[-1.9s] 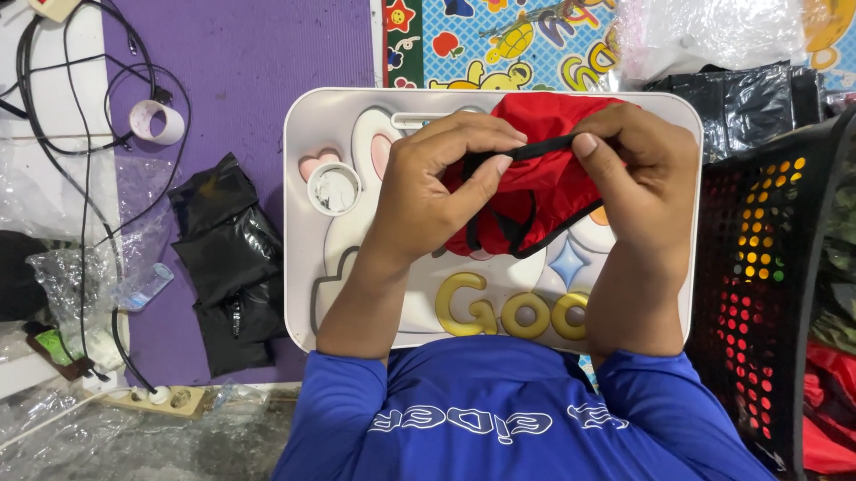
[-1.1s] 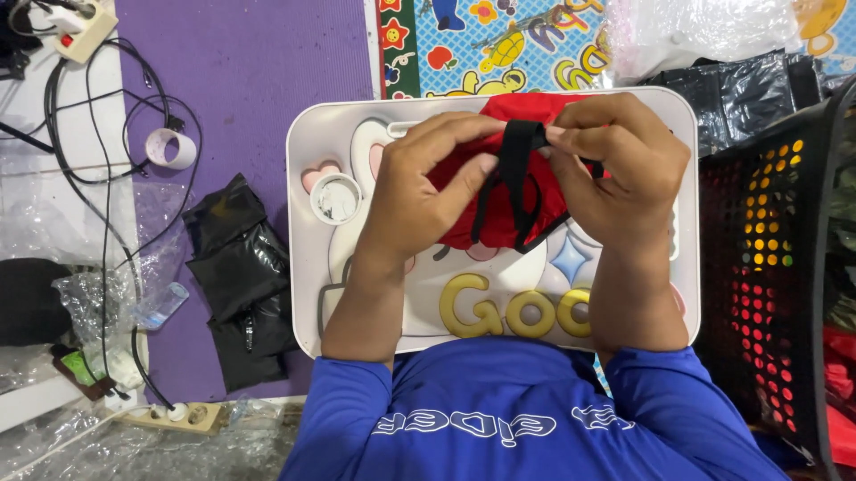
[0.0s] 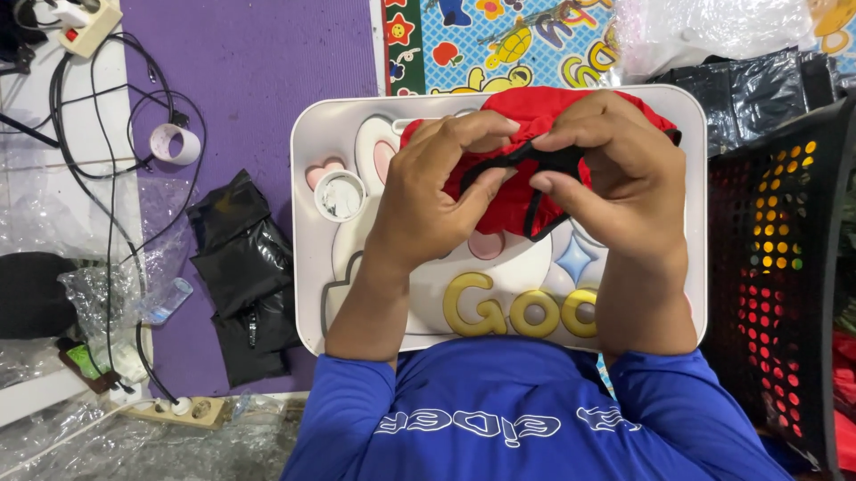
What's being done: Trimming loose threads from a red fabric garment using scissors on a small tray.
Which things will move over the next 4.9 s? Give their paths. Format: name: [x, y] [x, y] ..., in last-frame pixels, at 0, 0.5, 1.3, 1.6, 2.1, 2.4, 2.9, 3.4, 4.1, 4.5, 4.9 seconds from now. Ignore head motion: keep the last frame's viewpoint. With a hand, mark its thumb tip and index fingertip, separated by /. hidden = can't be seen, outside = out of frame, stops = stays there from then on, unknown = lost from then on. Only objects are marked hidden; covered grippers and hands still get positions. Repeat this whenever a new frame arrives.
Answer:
red garment with black trim: [528, 160] [534, 157] [537, 160] [546, 155] [539, 155] [539, 159] [549, 159] [535, 159] stops
left hand: [505, 180]/[510, 131] [498, 187]/[506, 129] [506, 179]/[512, 159] [511, 165]/[512, 149] [519, 170]/[515, 148] [515, 166]/[510, 148] [512, 160]/[523, 144] [482, 158]/[485, 125] [501, 151]/[508, 148] [507, 173]/[512, 180] [506, 169]/[499, 184]
right hand: [535, 185]/[545, 150] [548, 155]/[561, 136] [564, 164]/[583, 155] [547, 179]/[528, 162] [536, 173]/[527, 165] [536, 179]/[537, 167] [534, 181]/[540, 161] [545, 148]/[582, 108] [544, 162]/[570, 173] [540, 178]/[578, 184] [535, 182]/[579, 181]

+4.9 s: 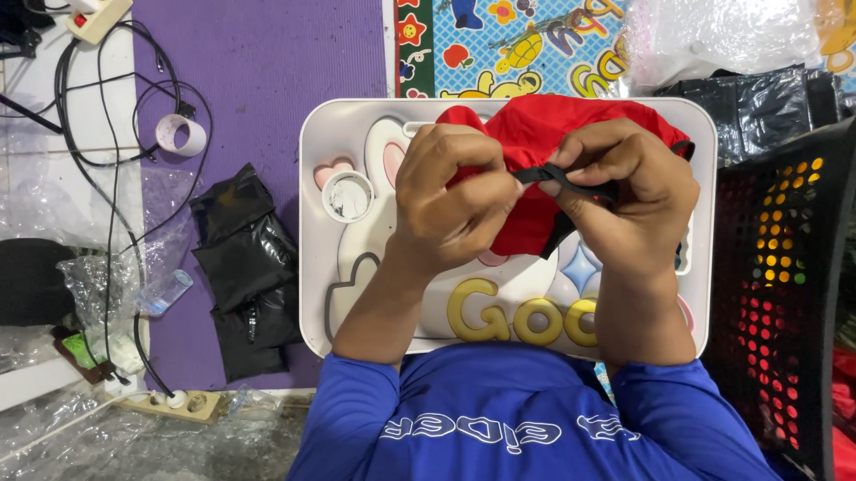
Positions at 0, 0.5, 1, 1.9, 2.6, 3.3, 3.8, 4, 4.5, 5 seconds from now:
red garment with black trim: [546, 163] [552, 159] [550, 173] [556, 162] [559, 161] [563, 162] [598, 157] [591, 161] [552, 181] [540, 188]
pink-handled scissors: hidden hidden hidden hidden hidden hidden [669, 250] [669, 250] [665, 257] [706, 291]
left hand: [517, 176]/[510, 191] [531, 184]/[539, 188] [533, 190]/[542, 168] [538, 181]/[537, 166] [539, 184]/[538, 170] [539, 187]/[536, 175] [512, 152]/[513, 139] [505, 137]/[503, 124] [503, 144]/[507, 137] [498, 146]/[500, 146]
right hand: [545, 190]/[590, 190] [536, 192]/[581, 192] [542, 190]/[573, 181] [549, 174]/[557, 169] [548, 172]/[558, 176] [551, 186]/[562, 180] [733, 196]/[746, 184] [680, 269]/[712, 259] [670, 314]/[691, 289] [709, 359]/[690, 331]

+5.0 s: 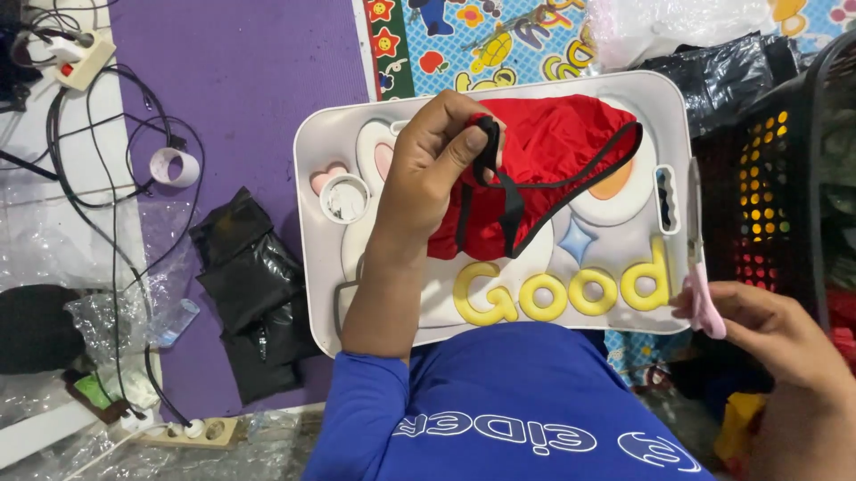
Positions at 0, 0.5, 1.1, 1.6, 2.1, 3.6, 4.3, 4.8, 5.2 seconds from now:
red garment with black trim: [528, 167] [538, 174] [531, 177] [529, 178] [529, 179] [512, 176] [505, 161] stops
pink-handled scissors: [698, 257] [617, 220] [587, 214] [589, 215] [641, 205] hidden hidden hidden hidden
left hand: [485, 132]/[486, 133] [505, 152]/[509, 151] [508, 158]/[513, 158] [509, 162]/[515, 163] [511, 152]/[520, 128] [507, 164]/[507, 134] [461, 150]/[460, 161] [449, 155]/[437, 175] [456, 159]/[447, 180]
right hand: [711, 323]/[688, 299] [590, 296]/[612, 245] [581, 264]/[609, 237] [588, 265]/[610, 238] [631, 263]/[648, 243] [518, 178]/[544, 140] [544, 159]/[554, 131] [556, 141]/[571, 154] [556, 147]/[568, 154]

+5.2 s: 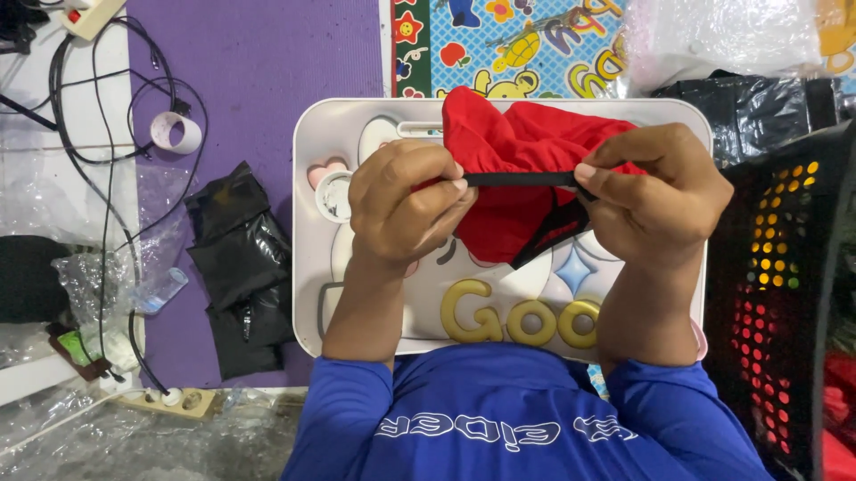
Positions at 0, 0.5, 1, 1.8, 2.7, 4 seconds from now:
red garment with black trim: [522, 174] [523, 173] [507, 196] [513, 201] [516, 170] [498, 180]
left hand: [470, 167]/[458, 189] [443, 148]/[452, 126] [374, 148]/[387, 146] [501, 186]/[500, 159] [364, 162]/[318, 147] [277, 174]/[310, 97]
right hand: [576, 165]/[587, 175] [629, 156]/[635, 136] [643, 145]/[626, 133] [548, 160]/[554, 145] [714, 91]/[746, 101] [649, 227]/[674, 198]

